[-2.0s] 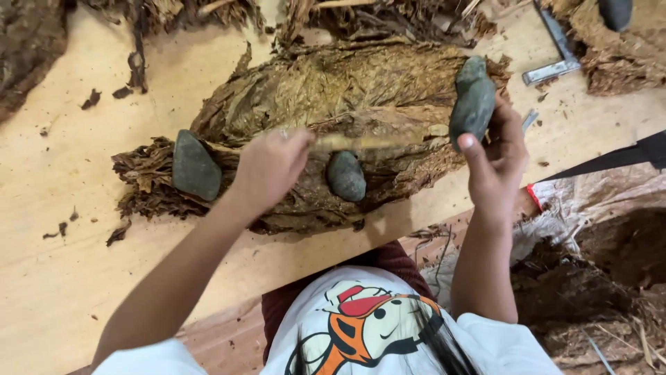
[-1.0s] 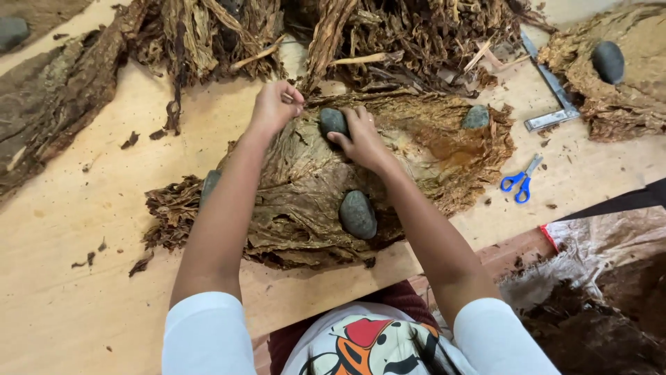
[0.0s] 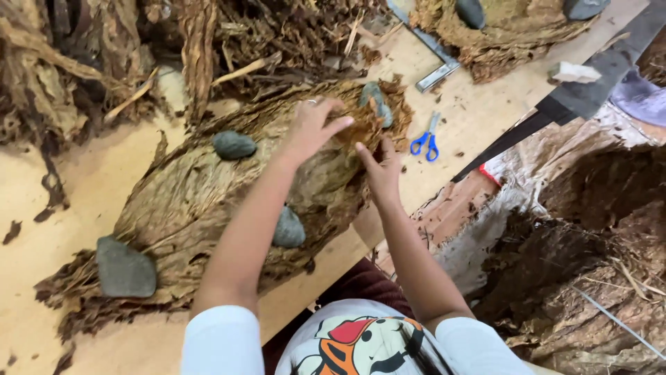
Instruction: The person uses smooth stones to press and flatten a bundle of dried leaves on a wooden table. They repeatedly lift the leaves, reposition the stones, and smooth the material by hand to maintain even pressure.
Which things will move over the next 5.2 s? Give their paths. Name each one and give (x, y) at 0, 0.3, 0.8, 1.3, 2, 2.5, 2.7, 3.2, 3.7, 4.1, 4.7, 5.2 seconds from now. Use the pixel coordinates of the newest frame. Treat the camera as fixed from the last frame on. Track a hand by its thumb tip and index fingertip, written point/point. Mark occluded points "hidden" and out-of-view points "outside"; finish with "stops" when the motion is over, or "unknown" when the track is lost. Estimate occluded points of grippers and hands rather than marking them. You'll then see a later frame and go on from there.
flat greenish speckled stone: (375, 103) (375, 103) (375, 103) (375, 103) (368, 95) (389, 88) (366, 95) (342, 116) (335, 126) (324, 126) (331, 131) (331, 131)
broad tan dried leaf: (245, 198) (248, 192) (249, 187) (250, 186) (252, 186) (245, 195) stops
bunch of reddish-brown dried leaves: (198, 52) (198, 52) (198, 52) (198, 52) (198, 52) (198, 52) (198, 52) (198, 52) (198, 52) (198, 52) outside outside
left hand: (352, 125)/(343, 110) (362, 107)/(353, 101) (374, 109)/(370, 102) (368, 101)/(368, 94) (366, 177)/(365, 128) (362, 180)/(362, 128) (364, 180)/(359, 130) (364, 179)/(332, 125) (341, 199)/(317, 135) (342, 200)/(318, 133) (237, 84)/(223, 68) (186, 66)/(174, 57)
right hand: (358, 142)/(369, 132) (379, 132)/(376, 129) (398, 119)/(391, 121) (384, 97)/(380, 98) (365, 119)/(380, 97) (381, 95)/(389, 89) (369, 114)/(365, 89) (345, 135)/(348, 106) (343, 142)/(349, 112) (332, 131)/(332, 102) stops

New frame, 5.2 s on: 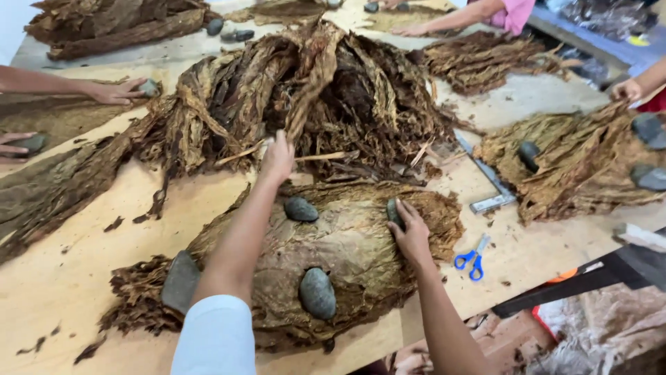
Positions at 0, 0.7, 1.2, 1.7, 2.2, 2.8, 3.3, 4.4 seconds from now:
bunch of reddish-brown dried leaves: (313, 81) (288, 117) (298, 154) (297, 157) (295, 149) (309, 148) (316, 157) (279, 157)
long reddish-brown dried leaf: hidden hidden hidden hidden hidden (352, 110) (388, 156) (333, 167)
left hand: (291, 146)/(286, 138) (267, 167)/(279, 181) (311, 221)/(309, 214) (292, 226)/(286, 218) (322, 214)/(311, 209) (303, 188)/(302, 178) (351, 197)/(307, 164) (323, 198)/(324, 177)
right hand: (389, 224)/(396, 199) (388, 226)/(396, 200) (312, 229)/(315, 225) (334, 220)/(334, 208) (311, 201)/(312, 212) (405, 123)/(386, 112) (399, 220)/(389, 212) (313, 293)/(315, 261)

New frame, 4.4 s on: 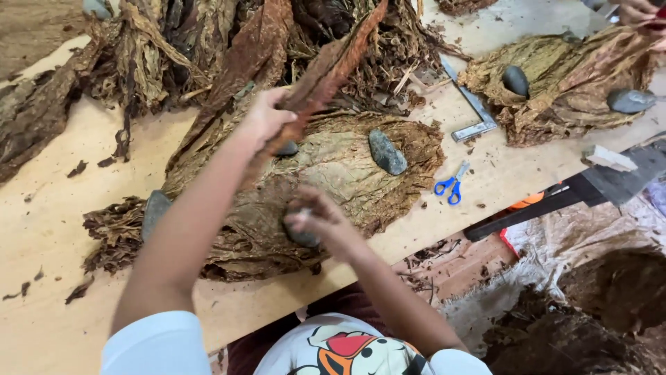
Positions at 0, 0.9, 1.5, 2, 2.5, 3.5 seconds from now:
long reddish-brown dried leaf: (310, 92) (256, 182) (260, 196) (269, 198) stops
left hand: (301, 126)/(301, 103) (315, 144)/(326, 139) (354, 175)/(353, 168) (366, 149)/(366, 152) (364, 141)/(374, 138) (410, 166)/(408, 155)
right hand: (298, 221)/(297, 190) (374, 177)/(368, 168) (376, 144)/(383, 140) (407, 162)/(387, 159) (397, 173)/(400, 167) (424, 166)/(419, 162)

